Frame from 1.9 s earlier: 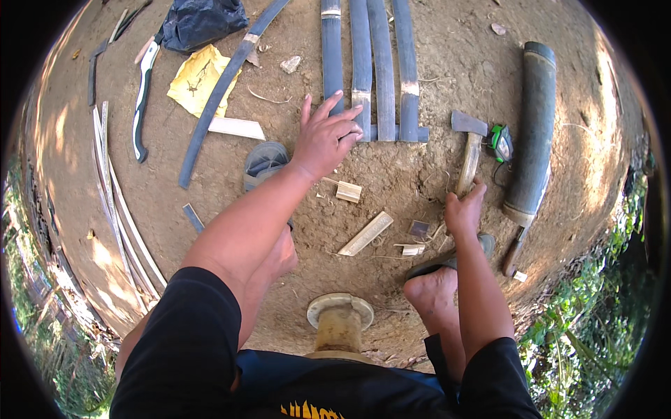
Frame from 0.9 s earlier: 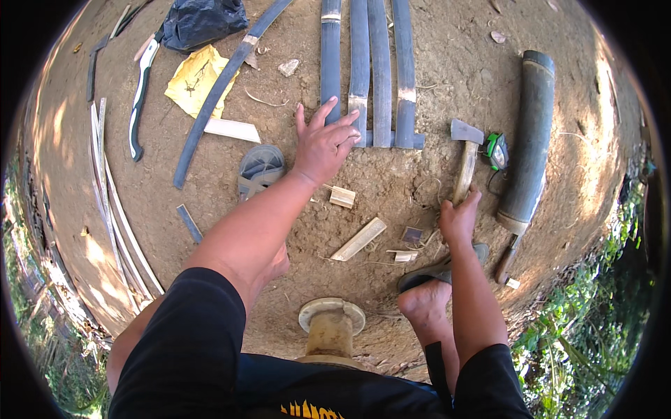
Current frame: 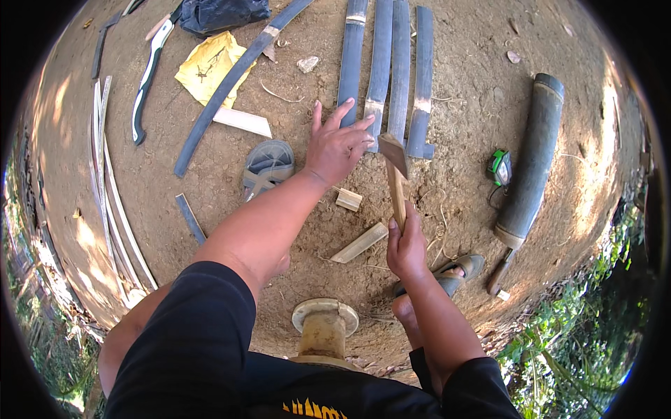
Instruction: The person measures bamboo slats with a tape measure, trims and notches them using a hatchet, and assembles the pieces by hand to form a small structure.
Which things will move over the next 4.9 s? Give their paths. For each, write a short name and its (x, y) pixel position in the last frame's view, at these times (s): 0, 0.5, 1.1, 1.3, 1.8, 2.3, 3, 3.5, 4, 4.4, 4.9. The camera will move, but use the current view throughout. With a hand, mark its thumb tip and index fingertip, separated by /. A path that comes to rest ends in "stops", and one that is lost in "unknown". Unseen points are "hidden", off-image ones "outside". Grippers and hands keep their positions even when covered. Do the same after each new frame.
wooden-handled hatchet: (395, 179) (393, 176) (390, 176) (402, 185) (395, 177) (389, 176) (412, 193) (397, 194) (398, 192) (395, 191) (392, 191)
left hand: (367, 143)/(368, 140) (368, 145)/(367, 141) (368, 143)/(365, 141) (366, 144)/(367, 140) (365, 144)/(367, 141) (368, 144)/(366, 142) (360, 154)/(385, 102) stops
right hand: (391, 222)/(403, 199) (393, 219)/(404, 197) (391, 222)/(403, 200) (391, 221)/(403, 198) (393, 220)/(406, 198) (392, 221)/(404, 200) (403, 237)/(414, 221) (393, 237)/(404, 218) stops

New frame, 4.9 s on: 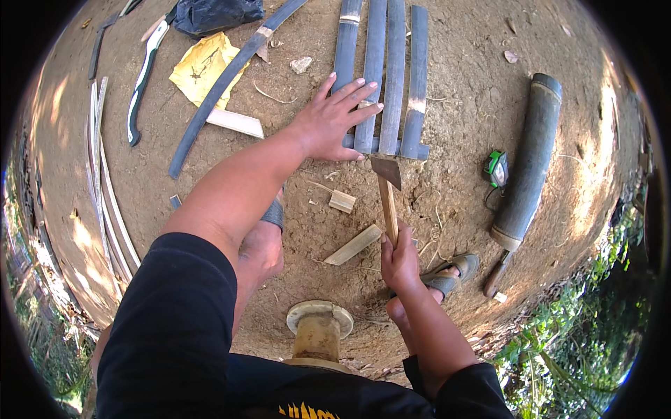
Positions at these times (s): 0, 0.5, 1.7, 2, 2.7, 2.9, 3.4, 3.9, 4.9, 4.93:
wooden-handled hatchet: (387, 193) (385, 176) (403, 181) (396, 178) (385, 175) (423, 221) (390, 173) (402, 185) (397, 171) (403, 174)
right hand: (385, 237)/(395, 219) (386, 223)/(399, 200) (391, 222)/(402, 200) (393, 225)/(402, 208) (389, 218)/(400, 197) (390, 223)/(402, 200) (394, 221)/(401, 200) (395, 220)/(400, 199) (400, 216)/(403, 196) (401, 214)/(405, 193)

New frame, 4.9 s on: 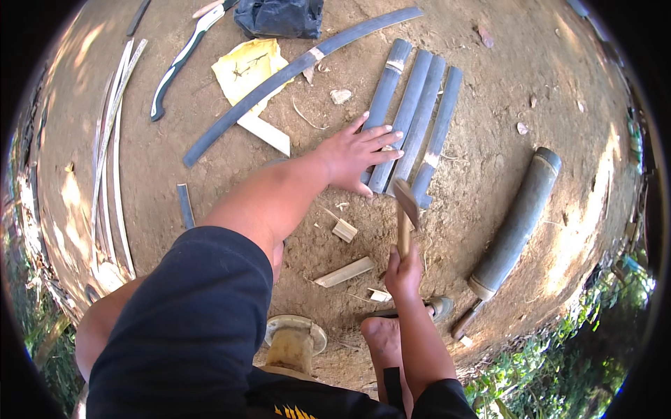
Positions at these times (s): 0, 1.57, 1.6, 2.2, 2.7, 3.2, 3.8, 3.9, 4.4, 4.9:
wooden-handled hatchet: (405, 217) (456, 242) (456, 244) (459, 246) (458, 244) (458, 244) stops
left hand: (370, 191)/(402, 150) (230, 87)/(230, 82) (232, 82)/(232, 78) (239, 77)/(239, 74) (234, 77)/(232, 73) (229, 72)/(228, 64) (226, 77)/(224, 69) (226, 78)/(225, 71) (235, 77)/(230, 79) (226, 78)/(218, 81)
right hand: (394, 252)/(402, 234) (431, 279)/(454, 269) (431, 278)/(454, 269) (433, 280)/(455, 271) (433, 280)/(455, 271) (433, 280)/(455, 270) (432, 278)/(455, 269) (432, 278)/(455, 269) (430, 279)/(453, 270) (426, 278)/(451, 269)

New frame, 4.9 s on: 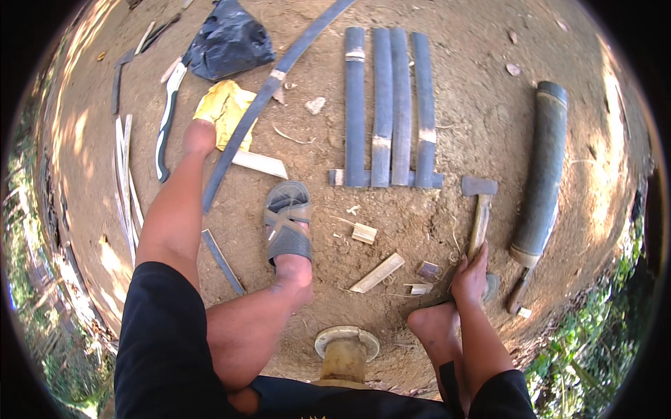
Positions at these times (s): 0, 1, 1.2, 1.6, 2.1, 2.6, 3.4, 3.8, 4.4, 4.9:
small metal nail: hidden (390, 152) (393, 150) (393, 153) (393, 154) (393, 154) (393, 159) (401, 175) hidden hidden
left hand: (212, 125)/(207, 129) (387, 157)/(382, 151) (394, 152)/(386, 151) (390, 155)/(383, 155) (390, 157)/(384, 156) (390, 158)/(384, 157) (393, 161)/(386, 160) (401, 177)/(397, 173) (400, 178)/(398, 171) (397, 179)/(396, 177)
right hand: (465, 258)/(488, 242) (401, 188)/(400, 153) (404, 188)/(403, 155) (406, 187)/(403, 157) (406, 188)/(402, 157) (406, 187)/(403, 157) (406, 189)/(403, 159) (407, 188)/(403, 161) (407, 189)/(403, 162) (447, 210)/(476, 184)

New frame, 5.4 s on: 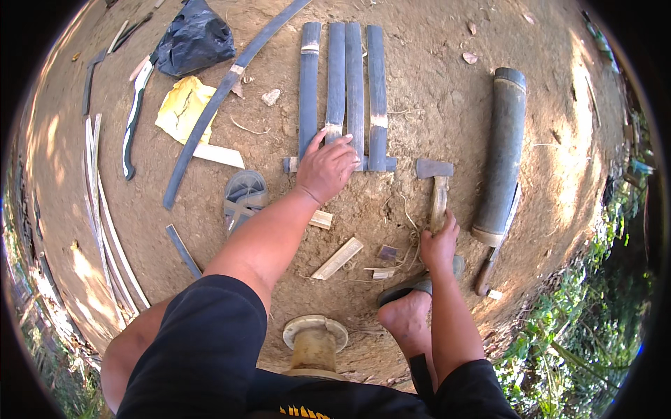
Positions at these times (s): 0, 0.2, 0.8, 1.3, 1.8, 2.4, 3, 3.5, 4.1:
wooden-handled hatchet: (439, 194) (431, 199) (384, 194) (373, 193) (385, 196) (382, 194) (384, 192) (402, 208) (371, 189)
left hand: (354, 164)/(353, 162) (351, 164)/(350, 162) (352, 162)/(352, 159) (350, 165)/(351, 161) (351, 164)/(351, 160) (352, 164)/(350, 161) (352, 166)/(349, 160) (348, 179)/(361, 116) (344, 181)/(363, 118)
right hand: (428, 232)/(450, 208) (418, 239)/(437, 218) (383, 233)/(395, 212) (378, 230)/(388, 209) (381, 232)/(392, 208) (379, 229)/(391, 205) (385, 232)/(395, 209) (393, 243)/(404, 221) (382, 232)/(392, 203)

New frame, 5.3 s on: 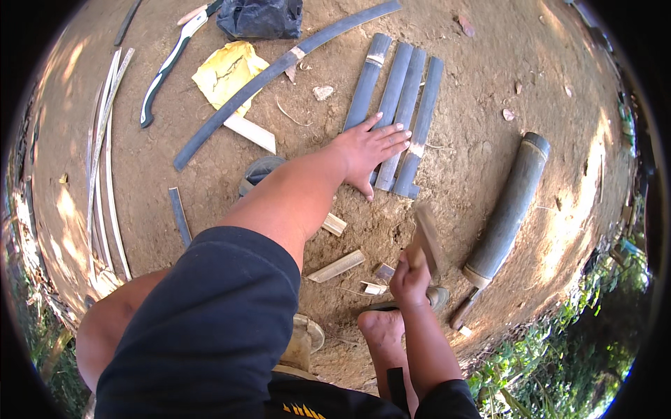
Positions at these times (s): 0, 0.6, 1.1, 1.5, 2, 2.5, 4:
wooden-handled hatchet: (421, 243) (423, 235) (411, 214) (411, 207) (472, 202) (397, 213) (437, 210)
right hand: (401, 255)/(414, 236) (397, 252)/(403, 244) (402, 251)/(414, 237) (404, 247)/(415, 235) (437, 240)/(450, 226) (388, 248)/(405, 229) (381, 181)/(386, 186)

